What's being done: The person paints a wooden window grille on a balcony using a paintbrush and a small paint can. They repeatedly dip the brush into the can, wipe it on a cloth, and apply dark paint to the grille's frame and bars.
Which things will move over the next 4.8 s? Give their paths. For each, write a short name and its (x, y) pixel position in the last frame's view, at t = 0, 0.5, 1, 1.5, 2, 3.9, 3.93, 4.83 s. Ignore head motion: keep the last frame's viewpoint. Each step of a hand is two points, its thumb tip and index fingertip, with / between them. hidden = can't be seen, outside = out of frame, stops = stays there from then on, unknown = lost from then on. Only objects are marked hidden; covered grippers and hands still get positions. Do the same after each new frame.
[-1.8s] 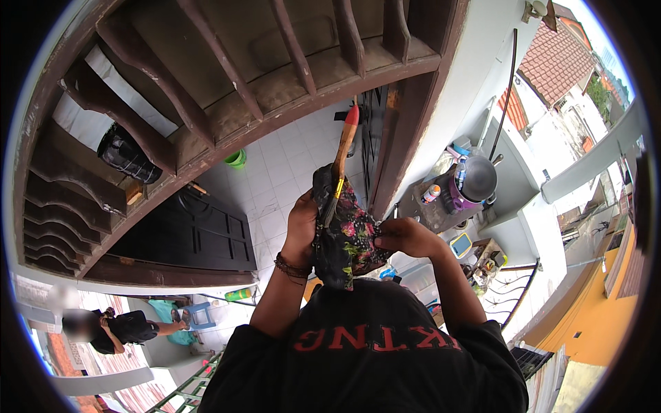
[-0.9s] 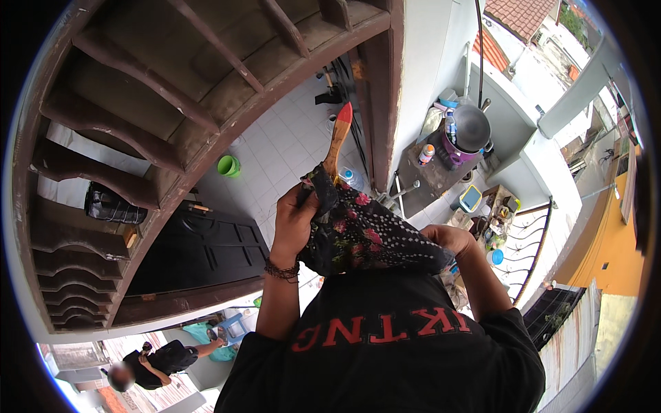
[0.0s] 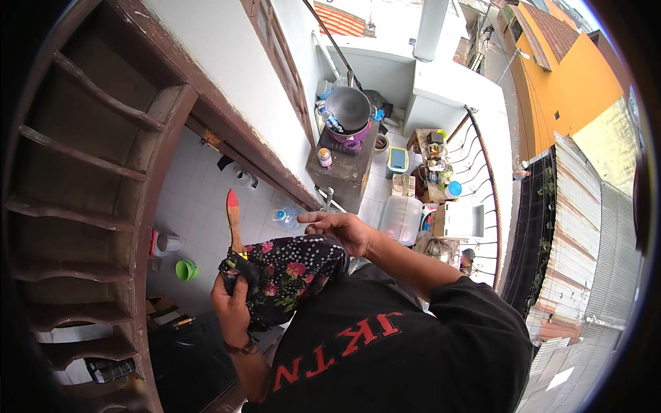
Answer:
wooden paintbrush with red tip: (238, 242) (227, 233) (265, 223) (280, 231) (288, 222) (298, 229) (298, 228) (280, 249)
black floral cloth: (284, 273) (267, 277) (282, 269) (294, 274) (284, 270) (300, 264) (301, 263) (312, 268)
left hand: (243, 273)/(244, 265) (230, 264)/(230, 253) (276, 266)/(277, 265) (298, 274)/(301, 279) (269, 270)/(279, 259) (308, 276)/(311, 276) (310, 276)/(313, 275) (292, 273)/(296, 270)
right hand: (315, 225)/(299, 225) (315, 259)/(311, 258) (280, 247)/(269, 240) (291, 239)/(289, 249) (295, 246)/(291, 247) (300, 247)/(301, 255) (301, 244)/(304, 253) (324, 256)/(309, 255)

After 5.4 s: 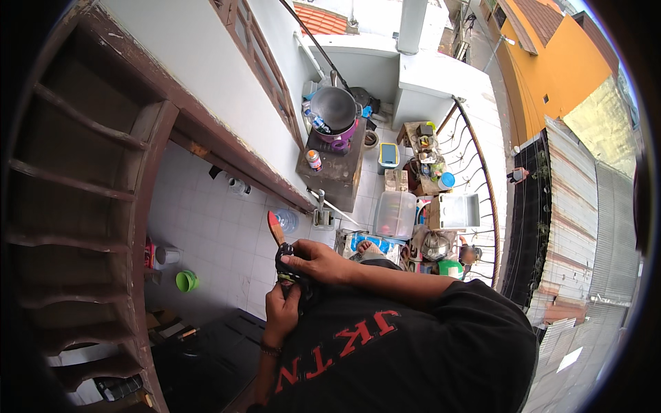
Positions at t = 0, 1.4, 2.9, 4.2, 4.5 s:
wooden paintbrush with red tip: (281, 242) (286, 229) (278, 253) (276, 255) (284, 266)
black floral cloth: (292, 276) (289, 278) (284, 278) (276, 268) (281, 256)
left hand: (298, 283)/(298, 283) (274, 271)/(277, 265) (291, 278)/(291, 283) (279, 270)/(279, 268) (277, 280)/(278, 275)
right hand: (284, 258)/(288, 254) (288, 244)/(293, 250) (285, 260)/(291, 261) (271, 228)/(283, 242) (287, 200)/(276, 217)

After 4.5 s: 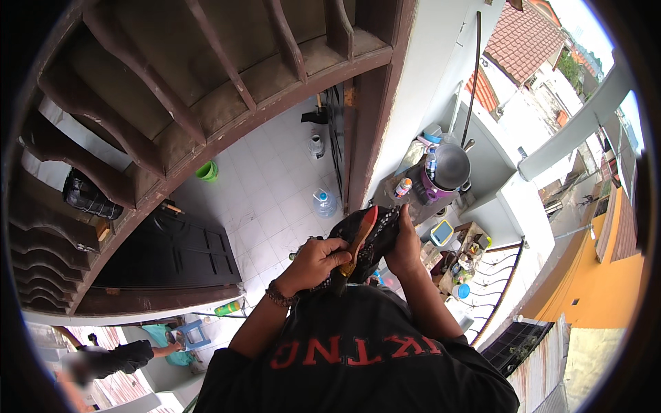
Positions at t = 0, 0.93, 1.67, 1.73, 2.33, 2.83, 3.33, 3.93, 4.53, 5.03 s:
wooden paintbrush with red tip: (356, 248) hidden hidden hidden hidden hidden hidden hidden hidden (376, 237)
black floral cloth: (362, 240) (316, 272) (318, 246) (315, 247) (331, 260) (382, 251) hidden hidden hidden (280, 269)
left hand: (348, 255)/(347, 251) (325, 297)/(316, 277) (329, 275)/(322, 259) (327, 274)/(319, 259) (339, 287)/(323, 264) (335, 283)/(322, 259) (337, 282)/(336, 256) (327, 279)/(321, 261) (331, 300)/(330, 278) (361, 277)/(341, 251)
right hand: (403, 205)/(378, 208) (330, 284)/(333, 267) (339, 276)/(345, 269) (341, 280)/(342, 267) (350, 280)/(348, 263) (396, 232)/(387, 222) (356, 267)/(355, 259) (395, 226)/(390, 220) (361, 294)/(357, 273) (366, 240)/(365, 232)

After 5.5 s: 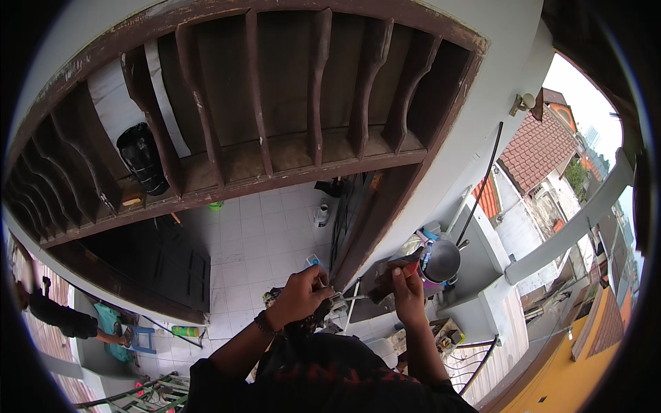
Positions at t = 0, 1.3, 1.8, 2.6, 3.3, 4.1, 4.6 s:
wooden paintbrush with red tip: (393, 279) (378, 241) (329, 147) (293, 147) (297, 152) (289, 159) (286, 157)
black floral cloth: (299, 314) (313, 280) (241, 356) (73, 237) (129, 234) (98, 222) (98, 222)
left hand: (336, 290)/(326, 282) (290, 310)/(287, 310) (274, 353)/(269, 347) (43, 179)/(34, 185) (107, 161)/(115, 163) (165, 169)/(130, 148) (170, 175)/(146, 148)
right hand: (398, 268)/(389, 268) (364, 245)/(370, 241) (299, 160)/(319, 144) (274, 152)/(288, 145) (280, 156)/(293, 151) (273, 160)/(284, 156) (272, 159)/(282, 155)

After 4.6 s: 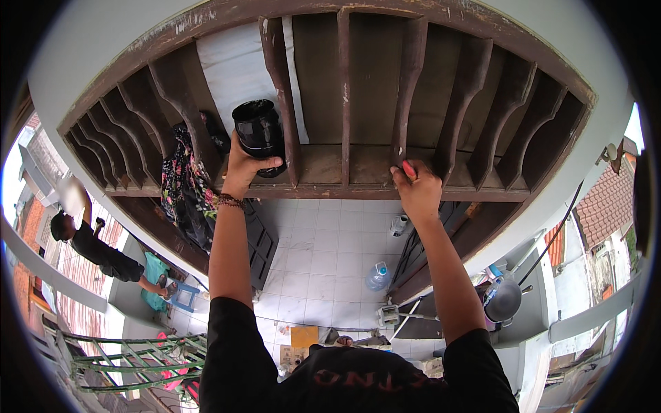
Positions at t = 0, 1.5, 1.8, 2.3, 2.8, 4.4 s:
wooden paintbrush with red tip: (409, 170) (409, 169) (406, 170) (413, 171) (415, 170) (452, 304)
black paint can: (260, 136) (296, 161) (330, 152) (258, 158) (240, 143) (334, 157)
left hand: (281, 160)/(255, 126) (324, 191)/(305, 153) (348, 186)/(333, 144) (290, 181)/(261, 151) (269, 152)/(232, 144) (337, 184)/(321, 140)
right hand: (395, 169)/(405, 167) (396, 168)/(406, 168) (394, 168)/(405, 168) (397, 169)/(407, 166) (397, 167)/(408, 165) (447, 295)/(440, 303)

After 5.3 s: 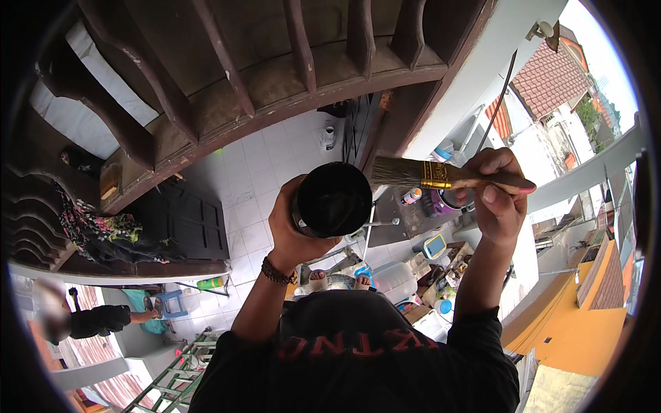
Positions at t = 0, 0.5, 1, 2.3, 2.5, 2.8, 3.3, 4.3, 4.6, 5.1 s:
wooden paintbrush with red tip: (446, 176) (391, 200) (383, 194) (379, 171) (370, 179) (379, 195) (366, 190) (336, 165) (328, 168) (326, 165)
black paint can: (332, 201) (342, 207) (340, 208) (341, 191) (342, 190) (338, 198) (335, 201) stops
left hand: (339, 228)/(309, 177) (347, 217)/(310, 172) (341, 216)/(310, 175) (339, 212)/(312, 172) (337, 214)/(311, 173) (340, 214)/(311, 174) (339, 211)/(309, 175) (333, 211)/(301, 175) stops
right hand: (486, 189)/(480, 166) (393, 215)/(395, 193) (388, 201)/(386, 190) (390, 179)/(379, 172) (388, 184)/(368, 181) (391, 195)/(367, 206) (390, 192)/(369, 202) (344, 185)/(344, 164) (331, 183)/(344, 164) (332, 178)/(345, 161)

